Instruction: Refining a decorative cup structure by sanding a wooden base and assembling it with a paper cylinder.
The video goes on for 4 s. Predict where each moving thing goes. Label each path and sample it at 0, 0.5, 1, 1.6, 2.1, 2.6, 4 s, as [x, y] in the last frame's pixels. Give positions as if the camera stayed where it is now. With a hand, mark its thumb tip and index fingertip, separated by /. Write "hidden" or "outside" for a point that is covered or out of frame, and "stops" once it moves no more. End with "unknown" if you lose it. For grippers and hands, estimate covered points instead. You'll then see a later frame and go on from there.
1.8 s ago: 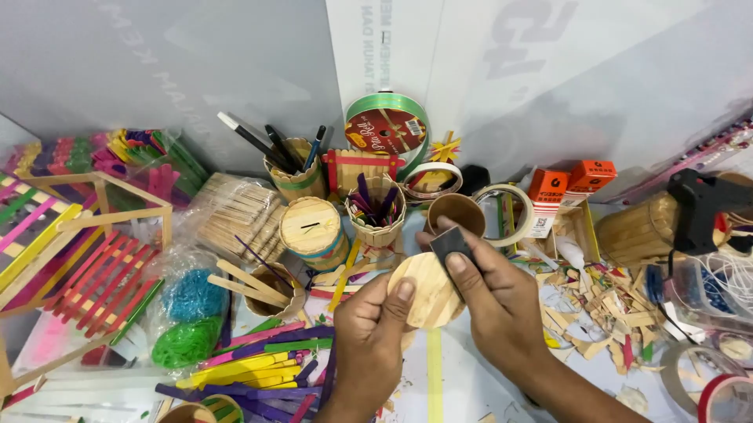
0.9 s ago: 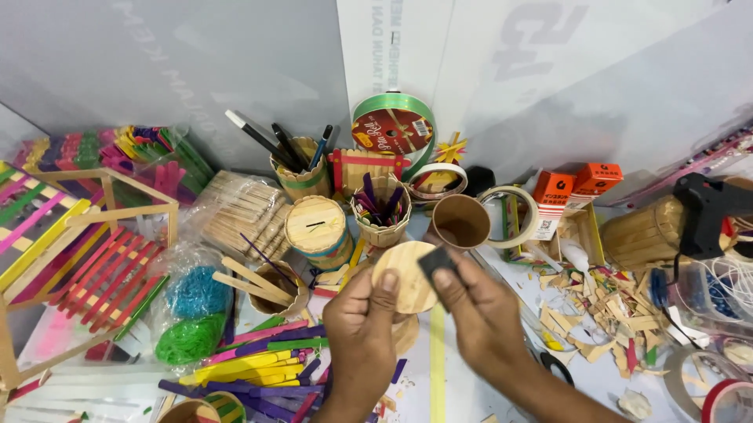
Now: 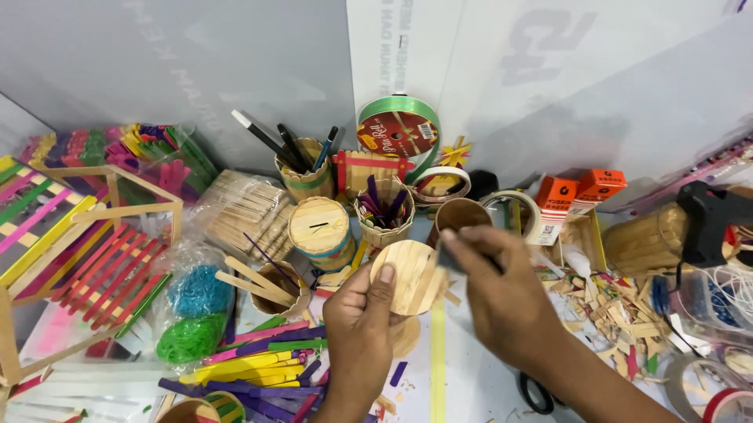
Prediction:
round wooden stick disc: [408, 277] [400, 275] [402, 276] [414, 291] [392, 278] [409, 283] [423, 306]
black sandpaper piece: [464, 255] [422, 302] [442, 249] [449, 266] [464, 285] [458, 284] [459, 271]
left hand: [389, 268]/[408, 259] [381, 266]/[401, 278] [385, 267]/[403, 259] [436, 289]/[421, 267] [416, 276]/[396, 259] [411, 278]/[418, 268] [423, 288]/[433, 299]
right hand: [473, 273]/[449, 229] [433, 317]/[411, 282] [434, 257]/[421, 224] [440, 277]/[420, 252] [453, 295]/[452, 313] [459, 287]/[460, 295] [451, 274]/[475, 304]

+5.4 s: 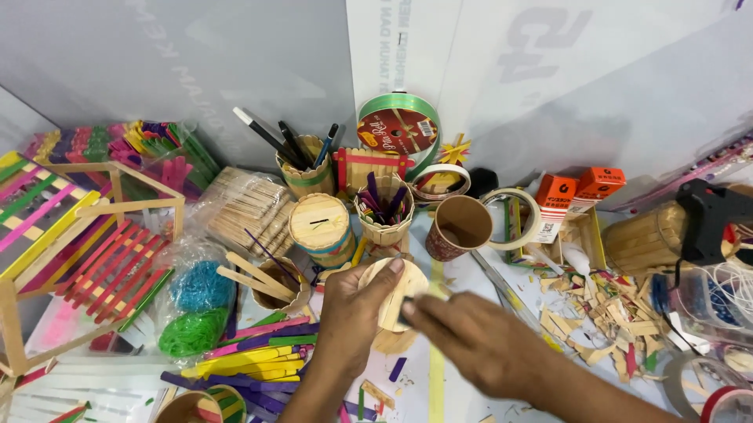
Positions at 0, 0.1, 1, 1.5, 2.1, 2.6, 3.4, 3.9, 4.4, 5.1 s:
round wooden stick disc: [394, 294] [394, 294] [389, 295] [390, 296] [389, 296] [393, 296] [396, 286] [408, 280] [427, 299] [424, 293]
black sandpaper piece: [411, 313] [423, 284] [410, 302] [403, 318] [401, 321] [450, 278] [468, 268] [466, 271] [472, 250] [473, 267]
left hand: [401, 260]/[413, 276] [400, 261]/[414, 263] [399, 263]/[411, 269] [399, 264]/[411, 260] [396, 264]/[408, 265] [396, 262]/[409, 274] [393, 256]/[408, 267] [402, 269]/[399, 268] [437, 301]/[441, 272] [427, 282]/[435, 273]
right hand: [439, 332]/[410, 306] [442, 298]/[420, 268] [431, 318]/[409, 291] [433, 345]/[405, 315] [427, 345]/[404, 313] [468, 291]/[439, 265] [471, 289]/[463, 243] [437, 295]/[443, 289] [461, 279]/[450, 274] [457, 269]/[463, 266]

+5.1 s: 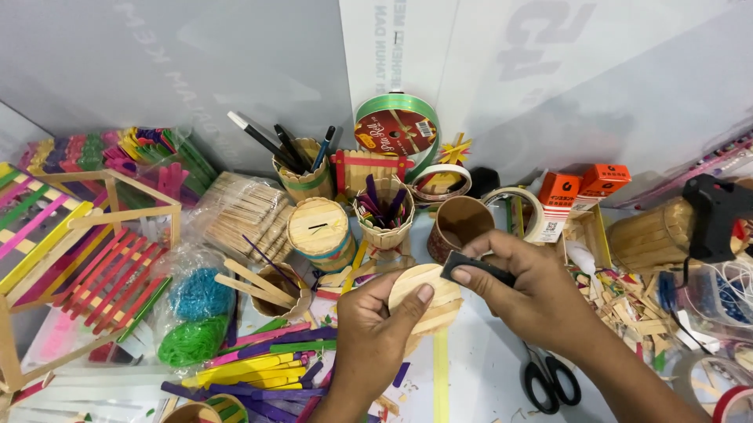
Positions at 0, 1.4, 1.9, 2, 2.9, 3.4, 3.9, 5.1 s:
round wooden stick disc: [425, 298] [439, 325] [439, 322] [439, 322] [419, 307] [413, 298] [410, 306] [420, 306]
black sandpaper piece: [475, 270] [458, 297] [463, 300] [481, 292] [514, 253] [462, 287] [421, 277] hidden
left hand: [428, 287]/[436, 277] [452, 313]/[447, 328] [451, 316]/[438, 336] [451, 316]/[461, 308] [425, 303]/[429, 285] [425, 292]/[419, 280] [433, 300]/[426, 301] [439, 299]/[430, 297]
right hand: [458, 273]/[465, 270] [437, 302]/[430, 285] [445, 302]/[435, 286] [461, 297]/[451, 280] [500, 255]/[504, 264] [457, 290]/[442, 266] [437, 301]/[419, 279] [453, 285]/[427, 264]

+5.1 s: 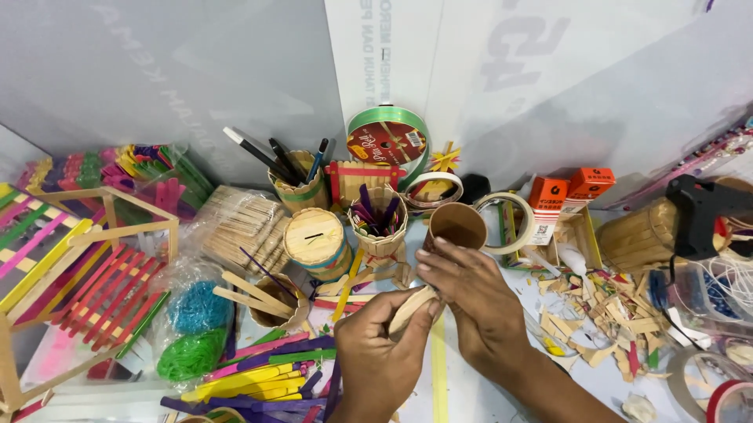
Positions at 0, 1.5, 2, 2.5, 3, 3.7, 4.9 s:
round wooden stick disc: [415, 310] [397, 322] [408, 320] [404, 315] [401, 301] [401, 304] [405, 297]
black sandpaper piece: hidden [407, 316] [421, 294] [420, 294] [447, 270] [416, 357] [447, 294]
left hand: [433, 303]/[425, 301] [424, 299]/[419, 331] [426, 297]/[419, 332] [420, 295]/[428, 310] [422, 290]/[421, 276] [425, 313]/[425, 284] [415, 287]/[416, 264]
right hand: [447, 288]/[421, 269] [435, 326]/[406, 316] [440, 301]/[423, 285] [439, 304]/[420, 284] [455, 268]/[436, 255] [450, 371]/[411, 354] [445, 289]/[439, 269]

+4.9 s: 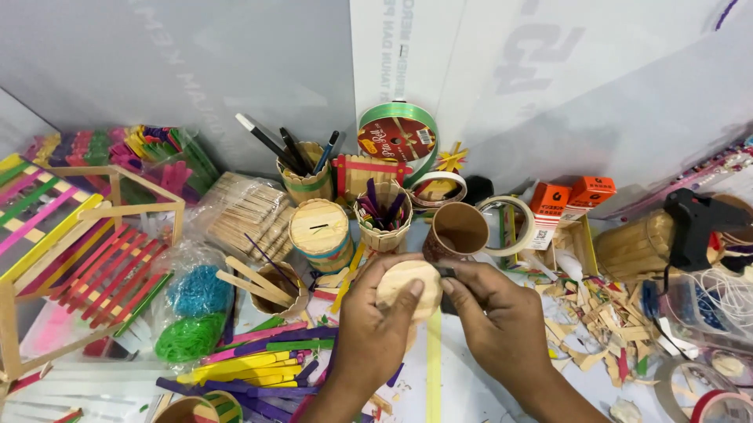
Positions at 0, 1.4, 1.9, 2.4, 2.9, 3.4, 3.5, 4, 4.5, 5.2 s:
round wooden stick disc: [408, 290] [411, 299] [417, 297] [408, 302] [408, 305] [422, 295] [427, 302] [423, 291] [429, 301] [386, 283]
black sandpaper piece: [448, 290] [438, 292] [480, 265] [437, 282] [414, 329] [473, 270] [462, 269] [474, 266] [479, 315] [486, 380]
left hand: [419, 281]/[420, 260] [427, 289]/[426, 276] [430, 286]/[430, 279] [430, 290]/[429, 280] [432, 305]/[431, 289] [431, 287]/[431, 293] [426, 287]/[436, 292] [428, 288]/[422, 311] [437, 296]/[427, 322] [353, 256]/[357, 306]
right hand: [447, 285]/[442, 266] [447, 283]/[435, 270] [495, 265]/[484, 252] [447, 291]/[436, 277] [447, 349]/[418, 331] [474, 279]/[468, 267] [464, 276]/[456, 256] [474, 267]/[460, 245] [474, 278]/[446, 258] [439, 341]/[436, 315]

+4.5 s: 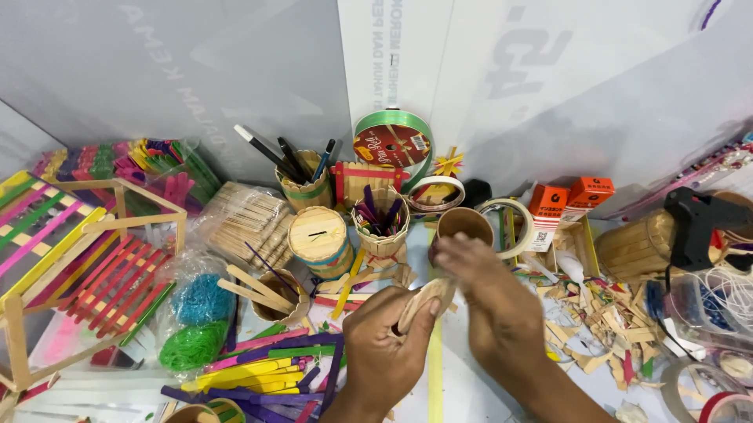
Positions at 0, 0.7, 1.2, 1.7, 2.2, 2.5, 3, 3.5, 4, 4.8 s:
round wooden stick disc: [425, 304] [383, 287] [368, 345] [386, 358] [429, 291] [533, 253] [484, 319] [483, 326] [475, 322] [466, 325]
black sandpaper piece: [476, 321] [484, 382] stops
round wooden stick disc: hidden [394, 337] [394, 337] [394, 337] [394, 337] [394, 337] [394, 327] [416, 313] [431, 308] [445, 320]
left hand: [432, 299]/[423, 325] [349, 261]/[355, 310] [327, 294]/[384, 250] [329, 279]/[412, 236] [359, 289]/[464, 278] [409, 286]/[412, 293] [398, 353]/[388, 304] [410, 306]/[415, 293] [419, 310]/[425, 295] [434, 315]/[447, 301]
right hand: [469, 280]/[440, 261] [438, 344]/[435, 318] outside/[369, 341] outside/[363, 341] [425, 333]/[426, 259] [611, 251]/[510, 223] [477, 314]/[467, 315] [477, 337]/[472, 319] [473, 340]/[469, 320] [472, 336]/[462, 322]

